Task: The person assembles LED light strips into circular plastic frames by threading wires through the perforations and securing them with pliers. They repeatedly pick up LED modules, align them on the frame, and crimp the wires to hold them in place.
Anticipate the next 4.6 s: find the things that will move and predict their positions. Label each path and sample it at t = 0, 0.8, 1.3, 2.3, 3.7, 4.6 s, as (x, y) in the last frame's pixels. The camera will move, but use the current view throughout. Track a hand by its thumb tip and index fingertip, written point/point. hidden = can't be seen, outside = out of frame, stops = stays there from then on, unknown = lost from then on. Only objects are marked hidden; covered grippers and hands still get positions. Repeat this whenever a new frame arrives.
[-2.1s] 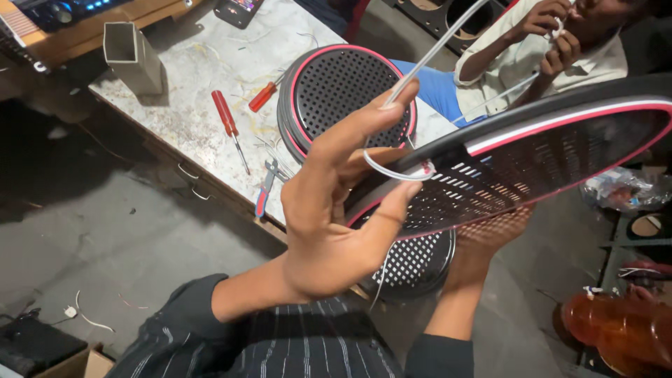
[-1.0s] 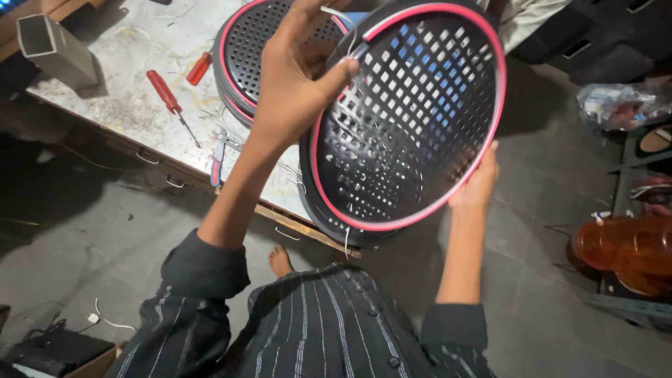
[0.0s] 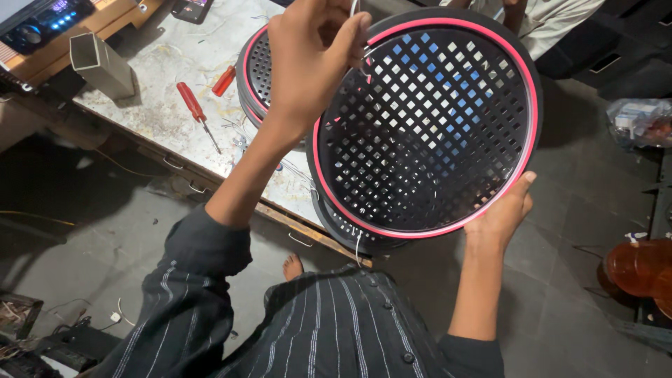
round black perforated frame with pink LED strip and lead: (424, 126) (418, 128) (419, 128) (422, 130) (415, 147) (398, 141)
left hand: (364, 13)/(353, 15) (349, 28)/(341, 35) (356, 27)/(346, 34) (347, 30)/(339, 35) (375, 92)/(387, 83) (371, 156)/(373, 131)
right hand: (534, 176)/(503, 159) (527, 174)/(496, 162) (529, 175)/(496, 163) (531, 178)/(499, 164) (495, 188)/(475, 177) (480, 186)/(461, 176)

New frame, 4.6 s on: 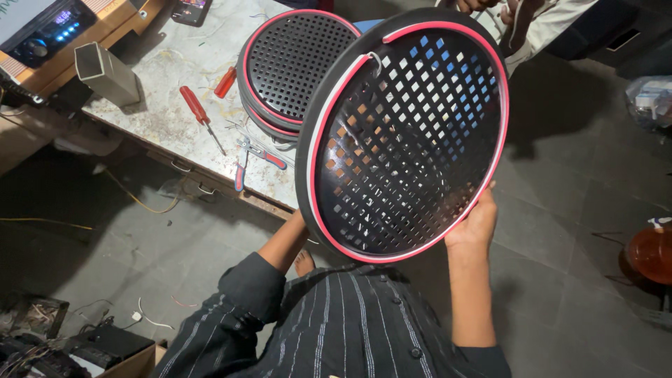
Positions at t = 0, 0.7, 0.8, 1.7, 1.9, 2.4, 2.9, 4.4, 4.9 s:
round black perforated frame with pink LED strip and lead: (404, 138) (420, 168) (430, 168) (388, 201) (388, 195) (383, 197) (384, 188) (268, 180) (342, 166)
left hand: (375, 158)/(377, 132) (387, 142)/(384, 138) (383, 149)/(380, 143) (368, 173)/(363, 171) (371, 174)/(365, 173) (390, 197)/(386, 197) (399, 192)/(377, 194) (215, 222)/(203, 213) (297, 206)/(283, 200)
right hand: (490, 181)/(470, 171) (377, 216)/(389, 225) (365, 224)/(375, 230) (452, 229)/(438, 224) (448, 230)/(437, 227) (447, 224)/(433, 221) (457, 205)/(441, 202) (369, 158)/(370, 149) (431, 171)/(427, 168)

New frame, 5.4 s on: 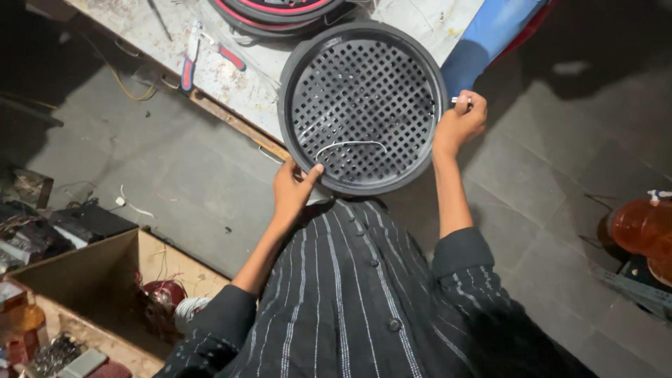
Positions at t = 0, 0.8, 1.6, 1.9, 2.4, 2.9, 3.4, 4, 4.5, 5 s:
red and blue handled pliers: (203, 53) (203, 53) (203, 53) (203, 53) (203, 53) (203, 53) (203, 53) (208, 80) (349, 178) (393, 246)
small white LED module: (461, 101) (413, 106) (372, 115) (372, 118) (376, 121) (374, 118) (372, 106) (372, 109) (374, 115) (371, 119)
left hand: (320, 166)/(308, 161) (348, 139)/(345, 136) (366, 118)/(363, 118) (368, 119)/(363, 118) (369, 120)/(366, 119) (371, 122)/(367, 122) (374, 113)/(372, 115) (370, 117)/(370, 117) (366, 124)/(367, 124) (367, 123)/(363, 132)
right hand: (465, 94)/(465, 94) (417, 104)/(419, 103) (379, 110)/(378, 108) (378, 115)/(377, 111) (381, 121)/(376, 112) (380, 113)/(381, 112) (276, 69)/(277, 65) (226, 62)/(226, 47) (357, 155)/(352, 140) (389, 255)/(369, 257)

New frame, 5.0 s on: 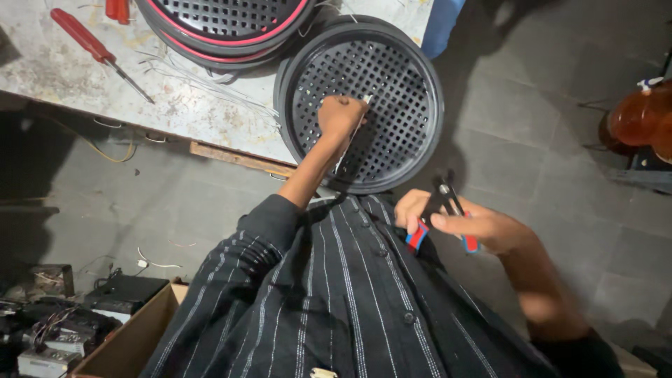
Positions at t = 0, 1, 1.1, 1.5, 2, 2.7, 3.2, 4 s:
red and blue handled pliers: (443, 215) (387, 160) (385, 165) (435, 163) (395, 111) (389, 107) (382, 111) (371, 116)
left hand: (363, 105)/(362, 116) (372, 141)/(371, 144) (371, 147)/(371, 148) (361, 144)/(365, 145) (365, 113)/(367, 118) (365, 113)/(364, 119) (365, 114)/(367, 120) (359, 107)/(358, 115)
right hand: (440, 225)/(419, 233) (382, 162)/(390, 163) (378, 167)/(386, 170) (408, 158)/(407, 156) (373, 117)/(382, 106) (372, 115)/(382, 101) (369, 118)/(376, 102) (368, 118)/(373, 100)

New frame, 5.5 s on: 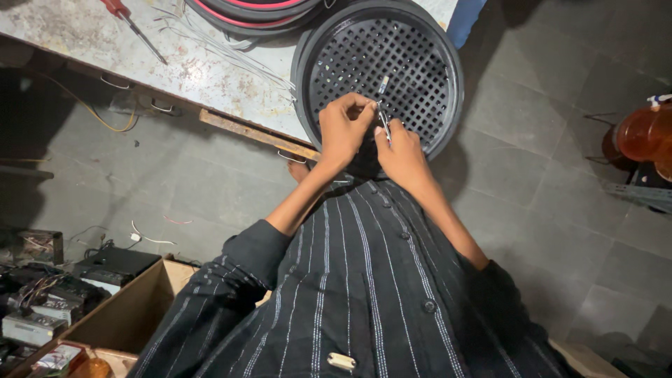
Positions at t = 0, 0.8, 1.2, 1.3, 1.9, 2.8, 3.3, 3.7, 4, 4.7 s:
red and blue handled pliers: (384, 124) (392, 136) (519, 147) (518, 140) (405, 136) (401, 141) (401, 135) (537, 122) (508, 131) (502, 122)
left hand: (371, 103)/(370, 106) (387, 108)/(380, 111) (381, 107)/(384, 110) (384, 108)/(386, 107) (383, 122)/(386, 122) (379, 127)/(381, 128) (381, 117)/(377, 122) (357, 109)/(346, 96) (290, 116)/(292, 97) (264, 37)/(266, 27)
right hand: (380, 129)/(389, 136) (389, 137)/(388, 141) (509, 139)/(511, 140) (507, 134)/(521, 129) (399, 140)/(405, 124) (398, 141)/(404, 135) (397, 134)/(402, 132) (525, 117)/(526, 116) (496, 128)/(497, 126) (493, 118)/(493, 115)

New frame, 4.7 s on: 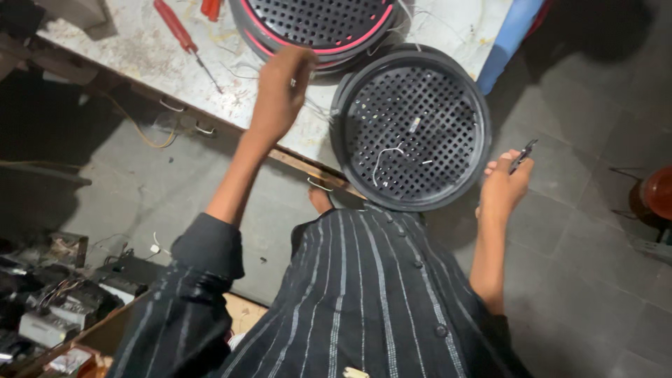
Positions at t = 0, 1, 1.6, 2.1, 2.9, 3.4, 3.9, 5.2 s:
red and blue handled pliers: (519, 160) (464, 104) (308, 37) (303, 61) (373, 56) (369, 53) (410, 64) (464, 112)
loose length of white wire: (304, 97) (301, 13) outside (271, 32) (331, 79) (333, 86) (353, 111) (401, 138)
left hand: (308, 67)/(311, 58) outside outside outside (310, 68)/(312, 70) (320, 61)/(323, 67) (363, 66)/(364, 67) (417, 101)/(415, 105)
right hand: (509, 155)/(509, 152) (446, 106)/(449, 92) (294, 45)/(300, 36) (292, 75)/(307, 49) (356, 78)/(378, 50) (346, 75)/(357, 53) (374, 73)/(394, 49) (425, 106)/(453, 89)

